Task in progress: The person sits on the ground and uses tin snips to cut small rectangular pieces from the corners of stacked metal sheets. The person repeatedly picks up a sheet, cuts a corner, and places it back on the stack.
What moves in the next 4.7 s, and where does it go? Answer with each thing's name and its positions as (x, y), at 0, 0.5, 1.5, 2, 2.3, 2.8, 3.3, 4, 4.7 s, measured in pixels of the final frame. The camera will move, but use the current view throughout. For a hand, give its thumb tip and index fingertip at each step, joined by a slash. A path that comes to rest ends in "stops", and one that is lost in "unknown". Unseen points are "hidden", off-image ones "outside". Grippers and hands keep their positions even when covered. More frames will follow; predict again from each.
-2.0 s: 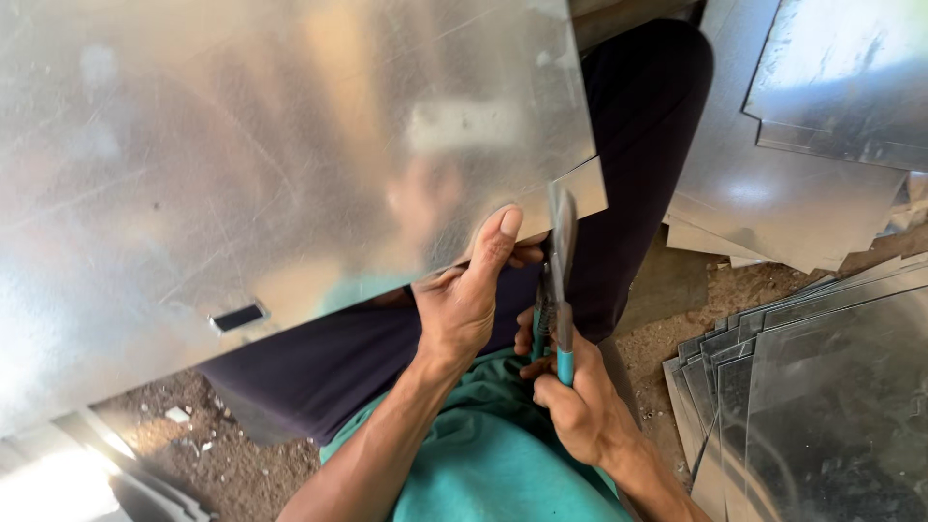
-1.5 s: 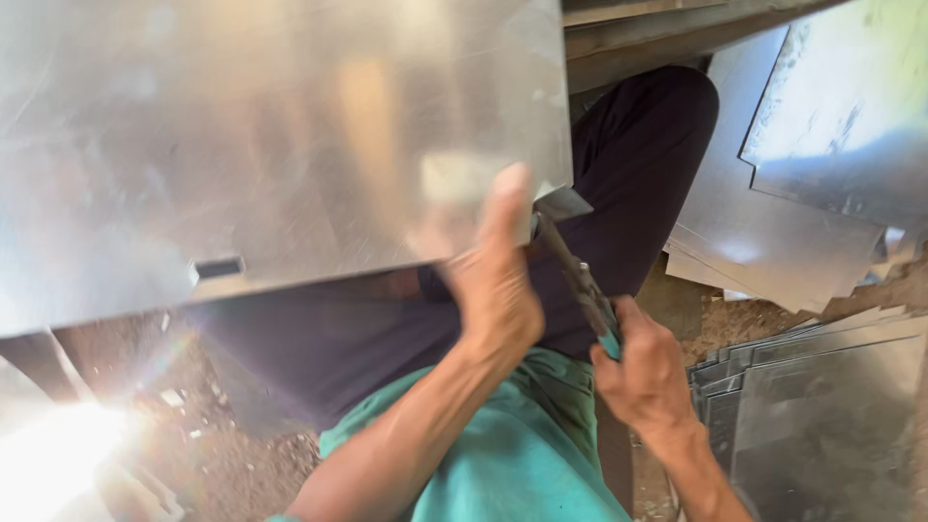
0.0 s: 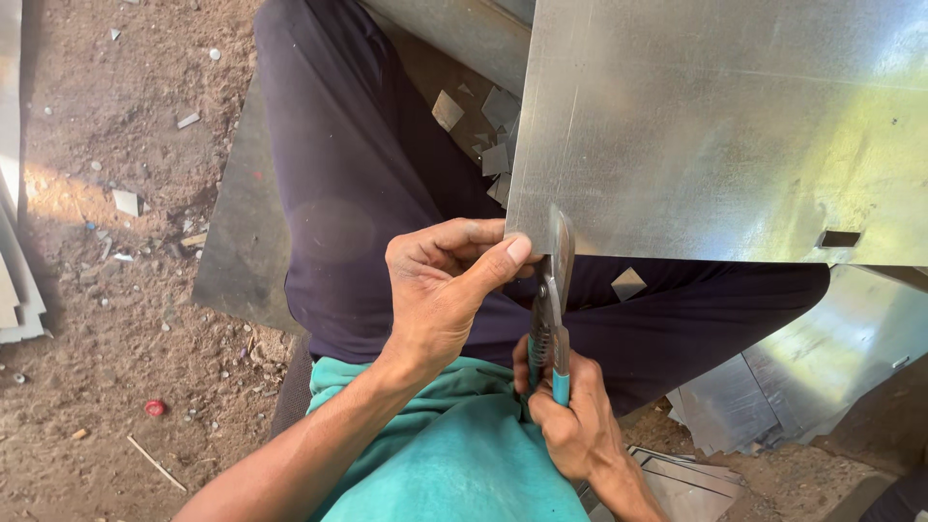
tin snips with teal handles: (552, 307) (601, 350) (636, 352) (608, 370) (609, 361) (607, 318) (607, 325) (675, 366) (630, 393)
shiny slotted metal sheet: (740, 101) (643, 106) (531, 37) (575, 50) (781, 141) (788, 151) (793, 155) (533, 69) (498, 8)
left hand: (516, 244)/(521, 231) (576, 180)/(552, 239) (737, 277)/(709, 265) (512, 172)/(547, 142) (568, 232)/(568, 222) (610, 243)/(612, 231) (680, 125)/(630, 183) (707, 313)/(704, 297) (717, 324)/(691, 286)
right hand: (541, 401)/(524, 372) (600, 440)/(572, 390) (618, 404)/(622, 394) (596, 424)/(593, 418) (593, 439)/(576, 400) (582, 404)/(565, 345) (588, 402)/(576, 395) (632, 430)/(628, 380) (616, 431)/(613, 420)

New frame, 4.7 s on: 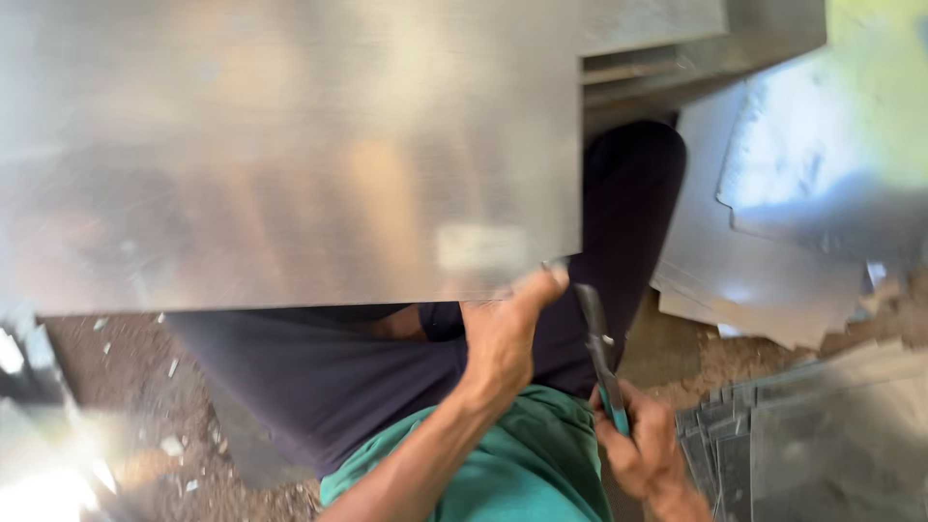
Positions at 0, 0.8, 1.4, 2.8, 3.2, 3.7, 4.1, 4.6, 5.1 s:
tin snips with teal handles: (600, 355) (562, 333) (569, 281) (425, 301) (548, 323) (555, 299) (555, 297) (553, 306) (475, 308)
shiny slotted metal sheet: (290, 123) (847, 145) (782, 160) stops
shiny slotted metal sheet: (652, 22) (652, 22) outside (180, 98) (278, 103) (333, 90) (323, 90) (272, 71) (370, 63)
left hand: (562, 266)/(537, 240) (796, 241)/(782, 237) (297, 238)/(249, 218) (188, 191)/(232, 246) (474, 229)/(482, 222) (508, 231)/(487, 191) (500, 211)/(489, 202) (292, 248)/(293, 243) (338, 252)/(344, 240)
right hand: (602, 402)/(599, 390) (554, 400)/(547, 393) (582, 323)/(577, 319) (462, 379)/(452, 370) (527, 401)/(509, 348) (537, 390)/(522, 335) (560, 357)/(561, 345) (564, 371)/(562, 367) (489, 395)/(468, 351)

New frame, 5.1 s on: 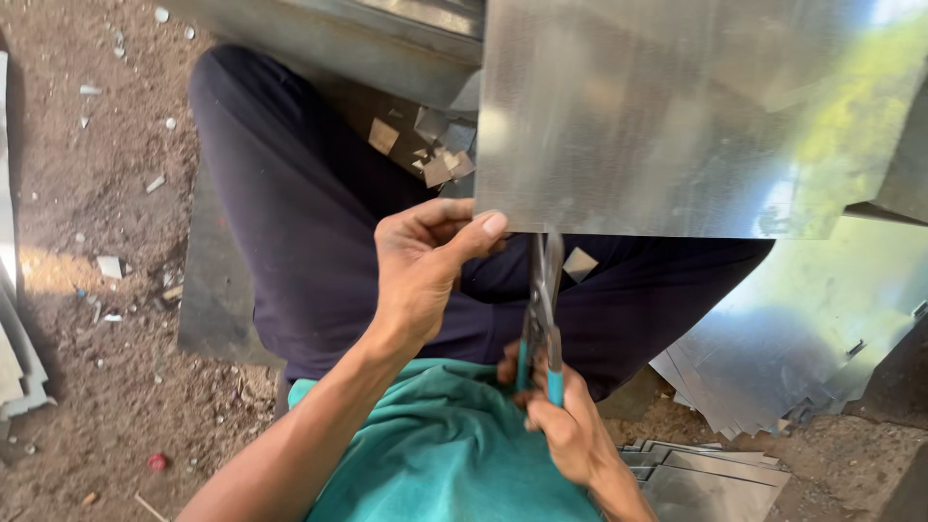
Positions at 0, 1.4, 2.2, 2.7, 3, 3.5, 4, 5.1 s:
tin snips with teal handles: (542, 319) (597, 344) (607, 344) (562, 355) (568, 349) (537, 296) (546, 288) (610, 323)
shiny slotted metal sheet: (689, 87) (521, 57) (521, 23) (470, 17) (698, 87) (679, 63) (671, 64) (550, 76)
left hand: (489, 220)/(488, 209) (632, 256)/(629, 248) (647, 241)/(614, 220) outside/(223, 1) (515, 211)/(521, 216) (494, 219)/(501, 209) (502, 179)/(495, 192) (639, 252)/(610, 192)
right hand: (534, 405)/(512, 355) (557, 404)/(547, 356) (602, 401)/(601, 391) (563, 412)/(563, 409) (553, 414)/(539, 399) (528, 378)/(507, 327) (536, 359)/(530, 356) (572, 381)/(563, 359)

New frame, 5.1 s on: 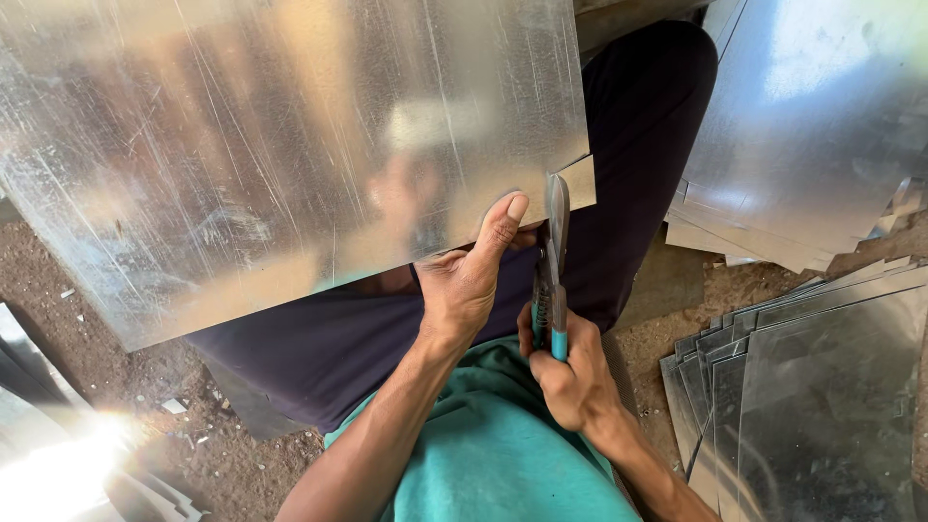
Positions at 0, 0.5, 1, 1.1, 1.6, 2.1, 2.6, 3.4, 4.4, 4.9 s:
tin snips with teal handles: (552, 276) (576, 306) (471, 335) (437, 338) (373, 323) (412, 311) (551, 302) (564, 280) (548, 364) (548, 364)
shiny slotted metal sheet: (304, 101) (216, 129) (293, 76) (292, 84) (279, 80) (321, 75) (286, 61) (269, 5) (705, 123) (788, 180)
left hand: (512, 210)/(458, 161) (497, 225)/(480, 203) (288, 281)/(291, 252) (311, 272)/(319, 253) (318, 276)/(331, 259) (254, 164)/(293, 215) (519, 199)/(526, 189) (511, 183)/(489, 160) (644, 247)/(641, 232) (595, 304)/(595, 291)
right hand: (535, 355)/(523, 335) (580, 358)/(576, 343) (535, 405)/(512, 373) (513, 409)/(483, 367) (467, 390)/(443, 345) (495, 368)/(489, 361) (532, 380)/(515, 327) (568, 335)/(581, 310) (671, 304)/(666, 295) (689, 331)/(709, 333)

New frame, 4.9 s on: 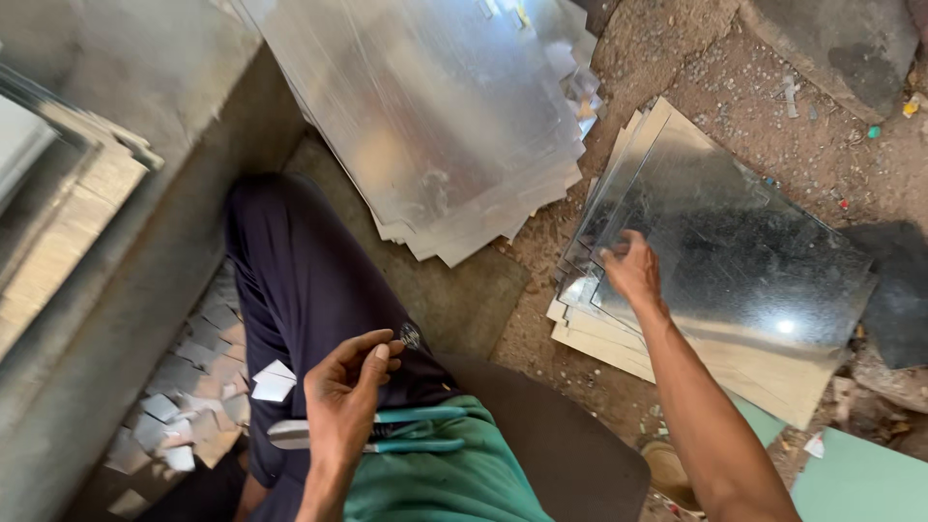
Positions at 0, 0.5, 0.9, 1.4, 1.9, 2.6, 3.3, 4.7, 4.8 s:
dark reflective metal sheet: (725, 261) (690, 266) (668, 279) (678, 296) (444, 328) hidden outside hidden hidden
dark reflective metal sheet: hidden hidden hidden (631, 221) (631, 221) (631, 221) hidden (713, 287) (719, 288)
left hand: (386, 339)/(392, 323) (386, 338)/(392, 322) (382, 334)/(390, 317) (385, 335)/(393, 319) (511, 255)/(511, 253) (254, 446)/(247, 419) outside (280, 409)/(268, 399) (276, 417)/(264, 409)
right hand: (591, 251)/(614, 236) (610, 256)/(614, 216) (627, 275)/(598, 250) (651, 285)/(635, 277) (596, 292)/(598, 232) (518, 307)/(511, 285) (179, 313)/(150, 262) (646, 297)/(619, 270) (650, 302)/(629, 281)

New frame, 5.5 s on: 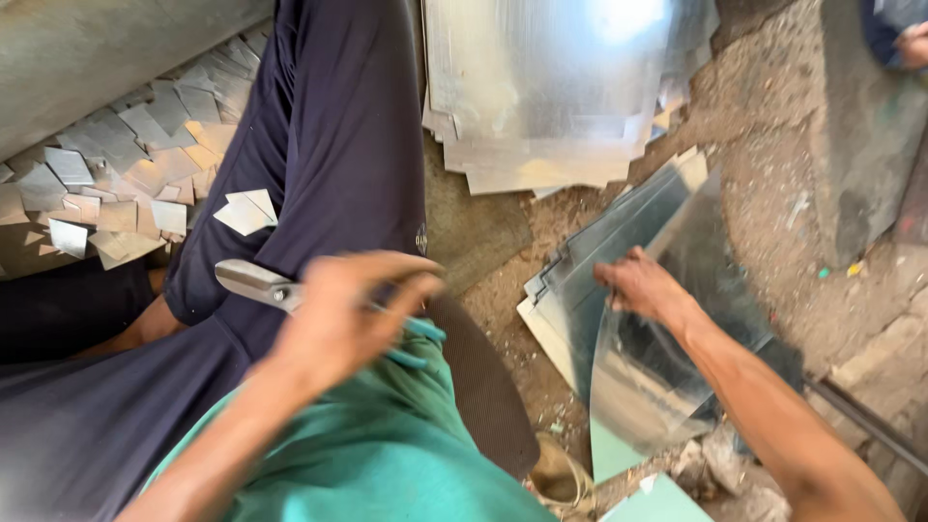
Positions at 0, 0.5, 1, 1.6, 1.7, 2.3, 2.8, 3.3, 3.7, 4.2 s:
dark reflective metal sheet: (674, 326) (627, 243) (424, 20) outside outside hidden hidden outside outside hidden
dark reflective metal sheet: (624, 246) (624, 246) (624, 246) (624, 246) (624, 246) (624, 246) (662, 301) (671, 309) (673, 220) outside
left hand: (440, 297)/(440, 273) (588, 245)/(580, 248) (305, 331)/(271, 332) (11, 309)/outside (25, 271)/outside (70, 235)/(53, 224) (277, 262)/(266, 253) (585, 358)/(582, 254) (595, 239)/(604, 216) outside
right hand: (613, 307)/(603, 283) (598, 312)/(661, 231) (522, 270)/(553, 232) (29, 88)/(11, 11) (75, 62)/(55, 5) (576, 324)/(556, 289) (585, 330)/(568, 293) (622, 294)/(627, 262) (550, 355)/(598, 309) (222, 127)/(176, 16)

